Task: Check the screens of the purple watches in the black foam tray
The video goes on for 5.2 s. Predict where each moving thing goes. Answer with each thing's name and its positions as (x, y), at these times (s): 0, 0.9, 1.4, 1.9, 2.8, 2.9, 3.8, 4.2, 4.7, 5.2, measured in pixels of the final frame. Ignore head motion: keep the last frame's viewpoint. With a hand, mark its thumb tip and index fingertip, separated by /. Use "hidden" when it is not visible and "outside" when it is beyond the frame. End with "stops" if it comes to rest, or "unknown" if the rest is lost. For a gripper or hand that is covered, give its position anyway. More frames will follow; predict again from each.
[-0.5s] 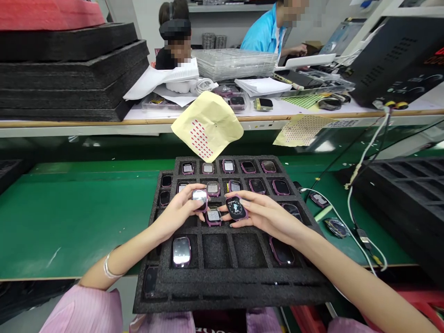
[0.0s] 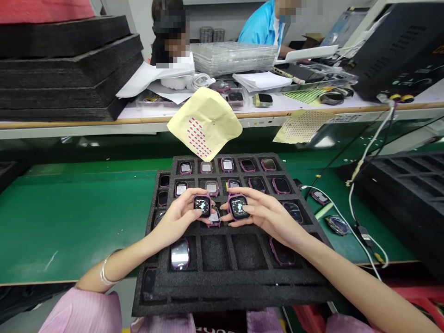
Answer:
purple smartwatch: (202, 206) (198, 216) (197, 216) (195, 214) (195, 211) (195, 210) (199, 207) (203, 209) (206, 210) (205, 214)
purple smartwatch: (239, 207) (238, 221) (239, 218) (240, 217) (238, 218) (238, 218) (235, 213) (236, 210) (237, 212) (239, 215)
left hand: (204, 209)/(209, 193) (205, 222)/(206, 212) (205, 220)/(205, 212) (203, 218)/(202, 212) (202, 213)/(202, 207) (202, 213)/(202, 205) (208, 215)/(207, 197) (204, 211)/(212, 196) (208, 212)/(213, 199) (210, 215)/(214, 202)
right hand: (241, 206)/(229, 189) (243, 228)/(235, 209) (245, 222)/(234, 204) (246, 223)/(234, 203) (242, 224)/(232, 206) (242, 224)/(232, 207) (241, 211)/(227, 198) (241, 214)/(228, 192) (238, 216)/(227, 193) (240, 213)/(228, 196)

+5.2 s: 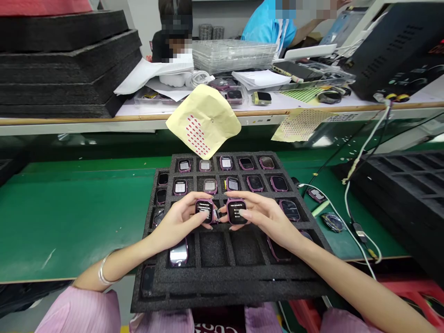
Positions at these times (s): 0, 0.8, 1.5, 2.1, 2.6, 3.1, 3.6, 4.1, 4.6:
purple smartwatch: (237, 212) (245, 223) (243, 228) (254, 249) stops
purple smartwatch: (280, 249) (280, 249) (280, 249) (280, 249) (278, 248) (270, 195) (257, 204) (256, 208) (256, 208)
left hand: (209, 212)/(213, 199) (202, 213)/(207, 200) (205, 212)/(208, 201) (204, 214)/(206, 201) (217, 217)/(220, 197) (217, 208)/(218, 189) (216, 208)/(217, 193) (215, 210)/(216, 199) (210, 209)/(213, 201)
right hand: (239, 210)/(226, 193) (237, 226)/(232, 209) (238, 228)/(230, 211) (279, 247)/(272, 245) (273, 248)/(269, 232) (268, 189)/(255, 177) (263, 210)/(250, 192) (263, 209)/(249, 194) (262, 209)/(251, 195)

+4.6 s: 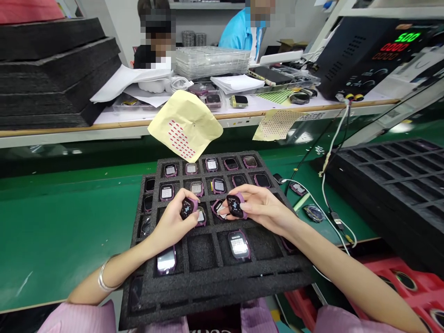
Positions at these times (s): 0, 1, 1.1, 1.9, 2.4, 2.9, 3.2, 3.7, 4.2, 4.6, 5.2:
purple smartwatch: (188, 208) (187, 205) (188, 207) (198, 204) (201, 209) (194, 211) (192, 213) (190, 210) stops
purple smartwatch: (236, 205) (237, 207) (237, 207) (232, 204) (232, 206) (228, 207) (234, 214) (234, 214) (235, 215) (235, 216) (239, 215)
left hand: (195, 211)/(197, 203) (196, 207)/(196, 199) (195, 209)/(196, 201) (199, 206)/(206, 193) (200, 213)/(210, 196) (204, 215)/(203, 204) (199, 217)/(200, 209) (197, 214)/(198, 206) (197, 213)/(197, 204) (196, 213)/(196, 205) (195, 212)/(194, 204)
right hand: (241, 206)/(232, 194) (241, 206)/(231, 196) (240, 206)/(232, 196) (238, 203)/(223, 189) (234, 208)/(225, 191) (235, 208)/(221, 190) (238, 222)/(230, 204) (239, 219)/(229, 202) (239, 218)/(228, 202) (239, 221)/(230, 206) (243, 219)/(233, 204)

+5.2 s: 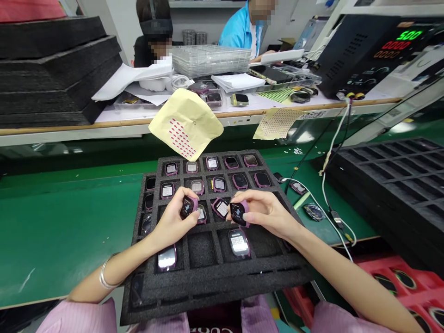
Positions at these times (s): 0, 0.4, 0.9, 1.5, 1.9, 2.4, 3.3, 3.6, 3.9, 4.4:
purple smartwatch: (188, 207) (186, 205) (197, 205) (202, 208) (192, 211) (192, 193) (194, 193) (193, 194) (194, 196) (191, 199)
purple smartwatch: (239, 213) (240, 210) (231, 208) (231, 205) (231, 212) (230, 201) (228, 199) (229, 201) (229, 201) (238, 201)
left hand: (195, 210)/(194, 201) (198, 206)/(192, 199) (205, 210)/(205, 194) (205, 213)/(210, 196) (199, 215)/(199, 206) (198, 198)/(198, 189) (201, 196)/(200, 187) (201, 197)/(200, 187) (201, 199)/(201, 190) (200, 201)/(195, 191)
right hand: (243, 216)/(233, 202) (245, 214)/(234, 197) (236, 205)/(221, 192) (235, 207)/(223, 188) (236, 220)/(225, 201) (235, 205)/(225, 188) (231, 203)/(221, 188) (231, 205)/(222, 190) (232, 208)/(223, 192) (242, 206)/(233, 189)

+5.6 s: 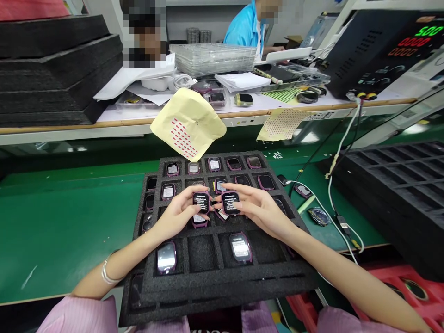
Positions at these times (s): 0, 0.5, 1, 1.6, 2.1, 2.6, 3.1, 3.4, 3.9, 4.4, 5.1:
purple smartwatch: (201, 203) (202, 204) (199, 203) (200, 204) (193, 202) (192, 203) (191, 205) (192, 205) (193, 207) (191, 208) (192, 204)
purple smartwatch: (231, 203) (230, 206) (237, 210) (263, 246) stops
purple smartwatch: hidden hidden hidden (252, 211) (255, 199) (230, 197) (235, 201) (230, 205) (234, 205) (235, 206) (237, 202)
left hand: (204, 205)/(209, 190) (206, 204)/(210, 191) (205, 200)/(208, 190) (208, 209)/(207, 189) (204, 205)/(203, 187) (202, 204)/(200, 191) (203, 205)/(201, 196) stops
right hand: (233, 202)/(221, 184) (231, 201)/(221, 186) (242, 211)/(229, 188) (255, 213)/(250, 210) (247, 193)/(248, 195) (234, 199)/(220, 180) (238, 194)/(220, 184) (234, 203)/(216, 190) (235, 212)/(221, 191) (236, 210)/(222, 192) (238, 204)/(224, 189)

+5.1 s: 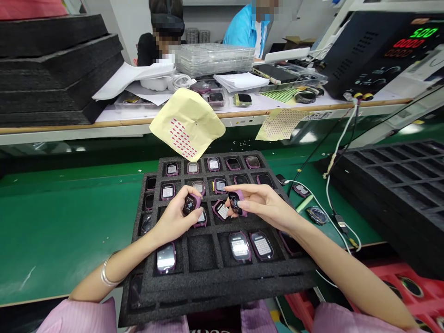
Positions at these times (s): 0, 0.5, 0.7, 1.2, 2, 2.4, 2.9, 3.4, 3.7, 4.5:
purple smartwatch: (237, 202) (238, 204) (232, 202) (236, 197) (230, 205) (234, 209) (233, 209) (233, 210) (233, 211) (235, 207)
left hand: (199, 208)/(200, 199) (200, 206)/(196, 199) (202, 202)/(203, 187) (199, 202)/(208, 187) (204, 209)/(202, 194) (199, 209)/(199, 200) (198, 209)/(198, 200) (196, 208)/(196, 198) stops
right hand: (237, 203)/(223, 189) (240, 206)/(226, 190) (236, 198)/(222, 186) (238, 199)/(225, 179) (235, 209)/(220, 188) (237, 219)/(224, 198) (236, 216)/(223, 196) (236, 217)/(223, 197) (236, 220)/(223, 198) (239, 214)/(226, 195)

